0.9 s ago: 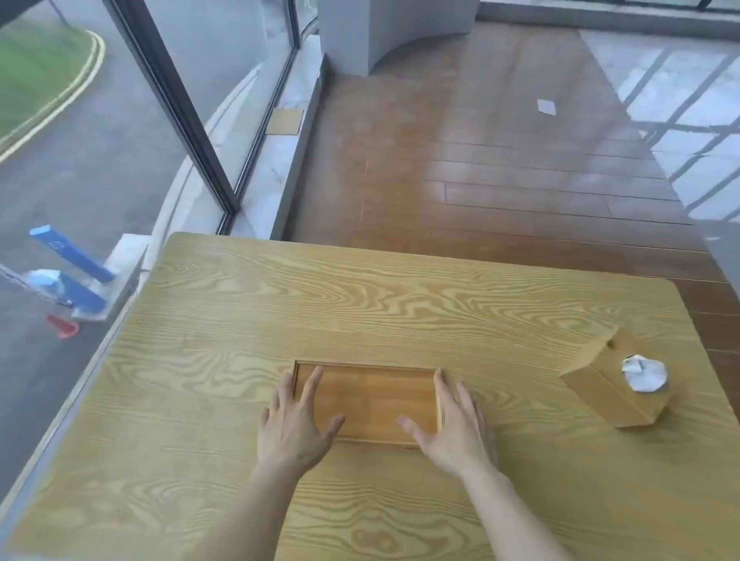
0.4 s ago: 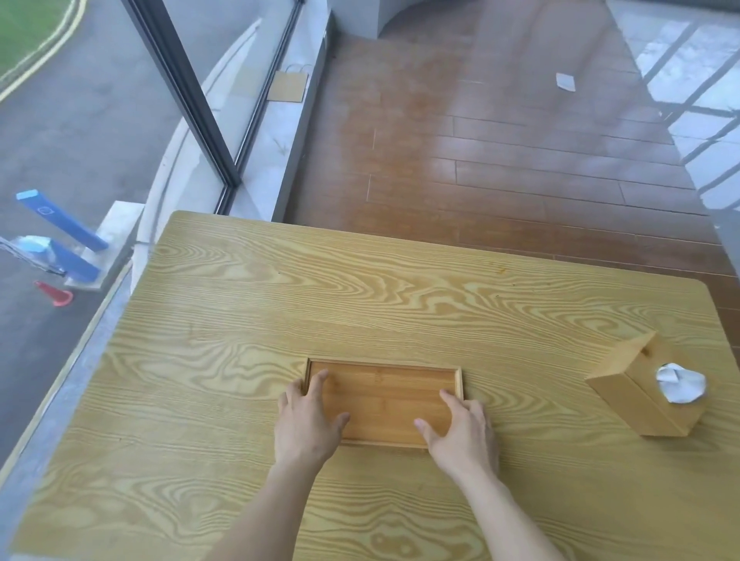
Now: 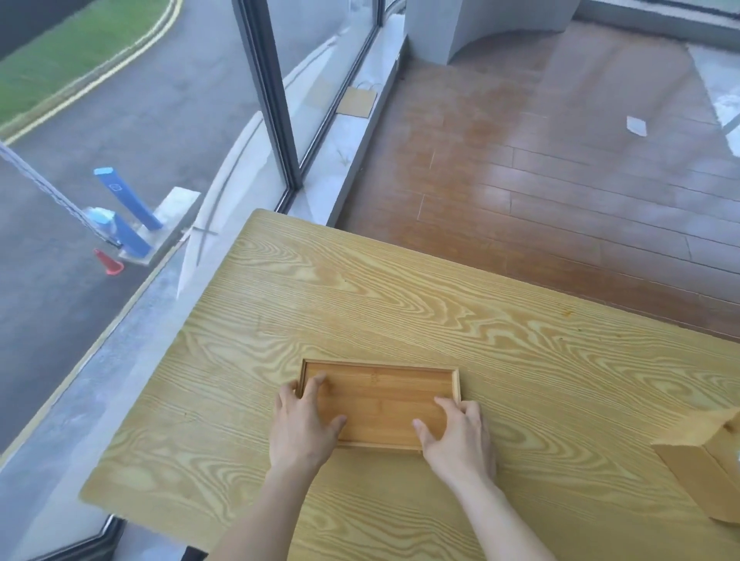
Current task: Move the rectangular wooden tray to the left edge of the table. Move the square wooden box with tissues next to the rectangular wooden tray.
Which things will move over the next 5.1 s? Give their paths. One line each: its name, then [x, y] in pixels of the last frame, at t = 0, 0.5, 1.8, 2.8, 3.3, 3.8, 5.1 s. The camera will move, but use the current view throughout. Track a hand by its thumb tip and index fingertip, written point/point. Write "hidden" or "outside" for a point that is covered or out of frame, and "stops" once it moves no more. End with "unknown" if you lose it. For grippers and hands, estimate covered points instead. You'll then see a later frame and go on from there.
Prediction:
rectangular wooden tray: [378, 405] [250, 378] [207, 365] [192, 347] [200, 349] stops
square wooden tissue box: [710, 463] [710, 463] [710, 463] [710, 463] [710, 463] [710, 463] [635, 440]
left hand: [344, 415]/[322, 373] [213, 415]/[186, 401] [212, 417]/[181, 384] [207, 387]/[179, 357] [296, 328]/[274, 284] [502, 378]/[476, 318] [697, 469]/[653, 415]
right hand: [416, 418]/[436, 396] [283, 355]/[302, 333] [229, 385]/[229, 337] [229, 361]/[241, 312] [335, 346]/[366, 298] [533, 399]/[565, 358] [729, 477]/[737, 466]

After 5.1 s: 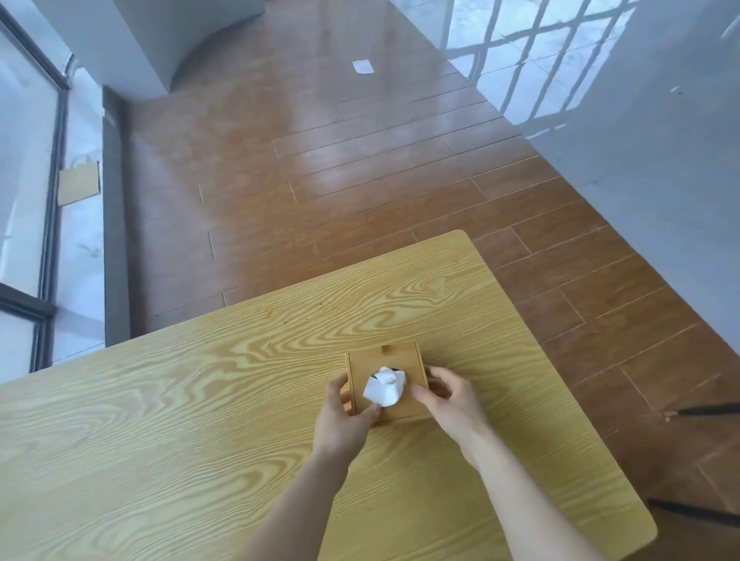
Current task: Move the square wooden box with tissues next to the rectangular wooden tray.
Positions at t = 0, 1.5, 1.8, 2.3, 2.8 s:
square wooden tissue box: [386, 383] outside outside outside outside
left hand: [380, 407]/[347, 374] outside outside outside outside
right hand: [411, 391]/[414, 376] outside outside outside outside

